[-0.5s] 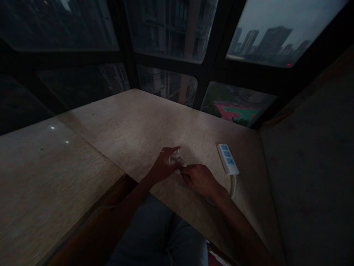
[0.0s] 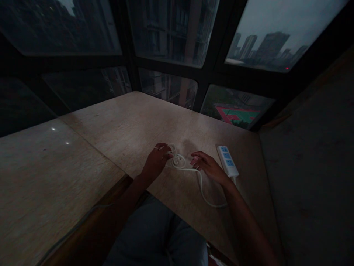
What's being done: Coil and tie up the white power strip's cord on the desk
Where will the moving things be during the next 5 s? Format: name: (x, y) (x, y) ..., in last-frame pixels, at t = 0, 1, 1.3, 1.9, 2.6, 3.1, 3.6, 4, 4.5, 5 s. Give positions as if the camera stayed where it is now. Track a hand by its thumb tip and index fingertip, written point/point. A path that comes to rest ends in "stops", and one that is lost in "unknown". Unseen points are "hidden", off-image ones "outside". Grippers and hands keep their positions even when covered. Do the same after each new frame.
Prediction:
white power strip with cord: (227, 160) (228, 161) (191, 169) (223, 160) (221, 159) (220, 160) (214, 160) (212, 159) (207, 158) (206, 156)
left hand: (171, 153)/(172, 150) (184, 164)/(183, 155) (170, 159)/(170, 158) (160, 145)/(159, 146) (170, 170)/(163, 165) (165, 162)/(166, 162) (158, 140)/(154, 145) (150, 143)/(148, 146) (161, 157)/(162, 137) (161, 150)/(158, 151)
right hand: (194, 158)/(190, 157) (189, 162)/(186, 154) (207, 152)/(207, 145) (233, 145)/(232, 143) (221, 154)/(223, 160) (233, 152)/(232, 153) (262, 151)/(264, 156) (265, 153)/(268, 158) (234, 152)/(234, 148) (197, 171)/(204, 162)

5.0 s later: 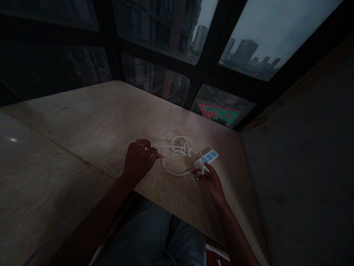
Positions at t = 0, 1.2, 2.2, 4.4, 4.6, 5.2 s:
white power strip with cord: (207, 158) (202, 162) (209, 160) (218, 166) (219, 168) (204, 187)
left hand: (162, 154)/(156, 154) (155, 174)/(157, 174) (135, 166)/(132, 172) (129, 159)/(123, 147) (165, 153)/(170, 146) (176, 146)/(179, 145)
right hand: (198, 173)/(202, 162) (164, 173)/(166, 172) (189, 166)/(184, 165) (217, 172)/(210, 163) (218, 176)/(213, 163) (199, 181)/(202, 161)

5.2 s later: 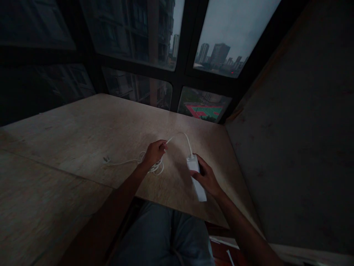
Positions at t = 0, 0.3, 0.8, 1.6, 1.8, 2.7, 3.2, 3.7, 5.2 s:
white power strip with cord: (196, 177) (182, 168) (194, 165) (199, 151) (191, 154) (186, 167) (199, 164) (194, 160) (181, 173)
left hand: (166, 146)/(169, 144) (173, 157)/(176, 156) (175, 149)/(174, 155) (178, 150)/(174, 151) (181, 150)/(179, 150) (172, 143)/(174, 148) (169, 163)/(167, 157) (170, 165)/(170, 164) (170, 171)/(174, 169)
right hand: (191, 171)/(191, 154) (177, 175)/(176, 156) (190, 170)/(183, 157) (196, 159)/(194, 151) (189, 161)/(196, 150) (182, 177)/(192, 166) (198, 165)/(209, 154) (204, 157)/(208, 152) (177, 173)/(173, 163)

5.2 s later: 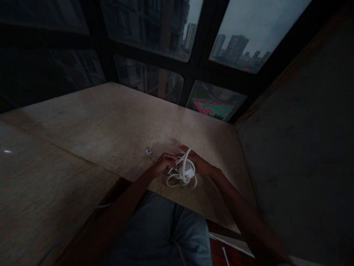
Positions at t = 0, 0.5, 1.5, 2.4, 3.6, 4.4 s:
white power strip with cord: (186, 168) (216, 147) (240, 157) (189, 181) (187, 191) (162, 143)
left hand: (176, 165)/(180, 164) (162, 151)/(163, 148) (150, 158)/(151, 148) (173, 158)/(175, 162) (189, 155)/(186, 154) unknown
right hand: (182, 168)/(179, 157) (218, 151)/(219, 146) (238, 155)/(239, 157) (189, 176)/(184, 177) (191, 163)/(189, 155) (217, 157)/(216, 158)

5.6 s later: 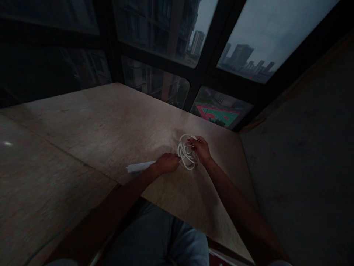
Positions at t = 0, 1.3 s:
white power strip with cord: (142, 167) (145, 156)
left hand: (179, 164)/(180, 161) (144, 155)/(139, 157)
right hand: (191, 139)/(193, 139) (159, 156)/(157, 149)

